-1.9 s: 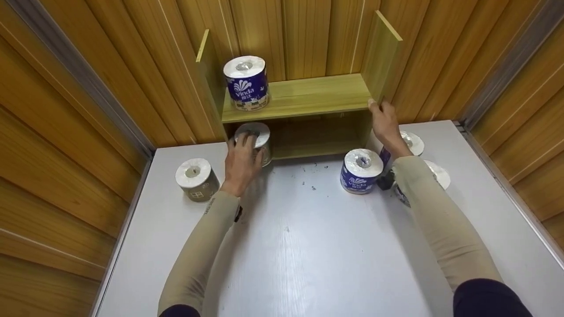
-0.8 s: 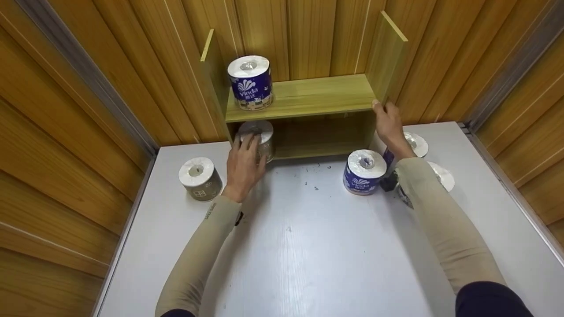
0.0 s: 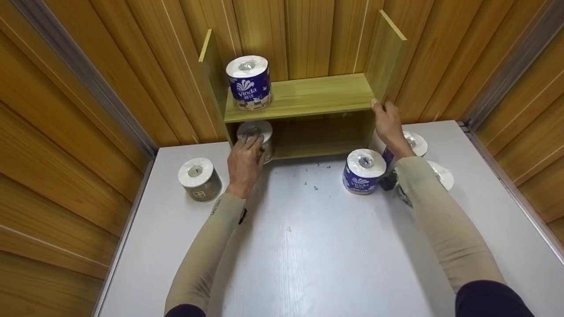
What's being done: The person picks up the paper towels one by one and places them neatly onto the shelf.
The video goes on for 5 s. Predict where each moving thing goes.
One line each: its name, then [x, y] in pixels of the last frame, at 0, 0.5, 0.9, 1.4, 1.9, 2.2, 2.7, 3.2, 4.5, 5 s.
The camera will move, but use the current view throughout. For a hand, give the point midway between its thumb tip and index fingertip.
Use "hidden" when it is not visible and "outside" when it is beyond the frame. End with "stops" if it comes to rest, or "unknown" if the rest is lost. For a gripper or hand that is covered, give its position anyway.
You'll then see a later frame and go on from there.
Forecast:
left hand: [270, 146] [270, 145] [270, 144] [270, 142] [272, 138] [270, 139] [270, 138] [272, 142] [258, 160] [242, 167]

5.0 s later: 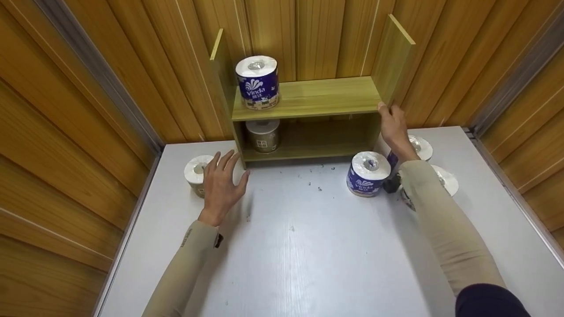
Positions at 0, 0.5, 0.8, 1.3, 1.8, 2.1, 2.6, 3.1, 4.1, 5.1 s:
gold-wrapped paper roll: [202, 176] [202, 176] [202, 176] [202, 176] [205, 176] [205, 176] [205, 176] [205, 176] [208, 178] [224, 175]
left hand: [248, 165] [233, 169] [224, 171] [214, 176] [214, 179] [214, 178] [215, 178] [214, 180] [218, 180] [234, 176]

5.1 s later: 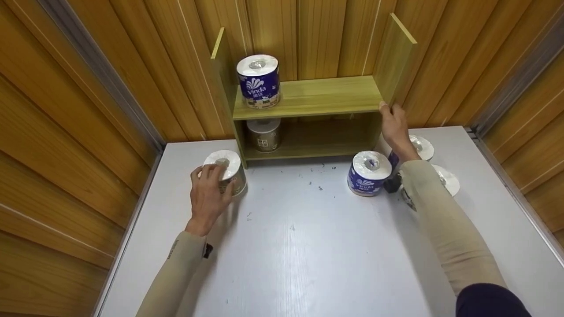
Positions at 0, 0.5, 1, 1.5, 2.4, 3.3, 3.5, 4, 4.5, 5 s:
gold-wrapped paper roll: [225, 173] [234, 172] [240, 172] [245, 171] [258, 169] [268, 164] [271, 162] [276, 160] [280, 159] [285, 159]
left hand: [235, 175] [245, 174] [251, 174] [256, 174] [267, 173] [277, 170] [280, 168] [286, 167] [290, 165] [295, 164]

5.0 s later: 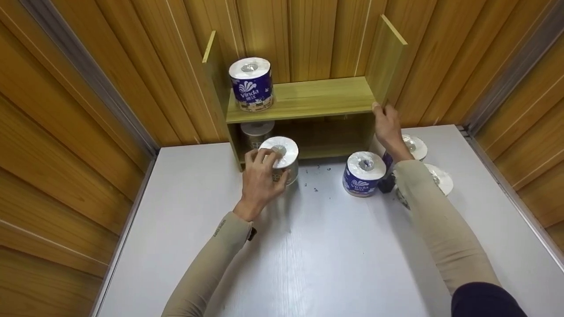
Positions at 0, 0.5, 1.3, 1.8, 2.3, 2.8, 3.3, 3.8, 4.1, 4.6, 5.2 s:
gold-wrapped paper roll: [279, 161] [282, 157] [290, 154] [293, 152] [293, 150] [295, 147] [295, 144] stops
left hand: [290, 166] [293, 163] [301, 158] [304, 155] [304, 154] [307, 150] [307, 147] [307, 142] [307, 141] [308, 140] [312, 143]

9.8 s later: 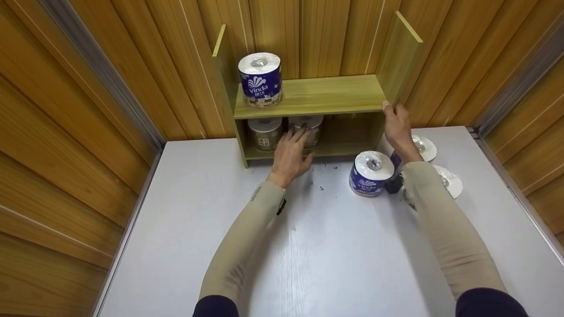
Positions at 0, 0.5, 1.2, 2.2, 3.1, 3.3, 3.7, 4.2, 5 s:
left hand: [317, 144] [312, 144] [286, 139] [246, 120] [234, 109] stops
right hand: [391, 107] [391, 108] [392, 107] [401, 128] [392, 155] [389, 160] [382, 168] [375, 176] [372, 177]

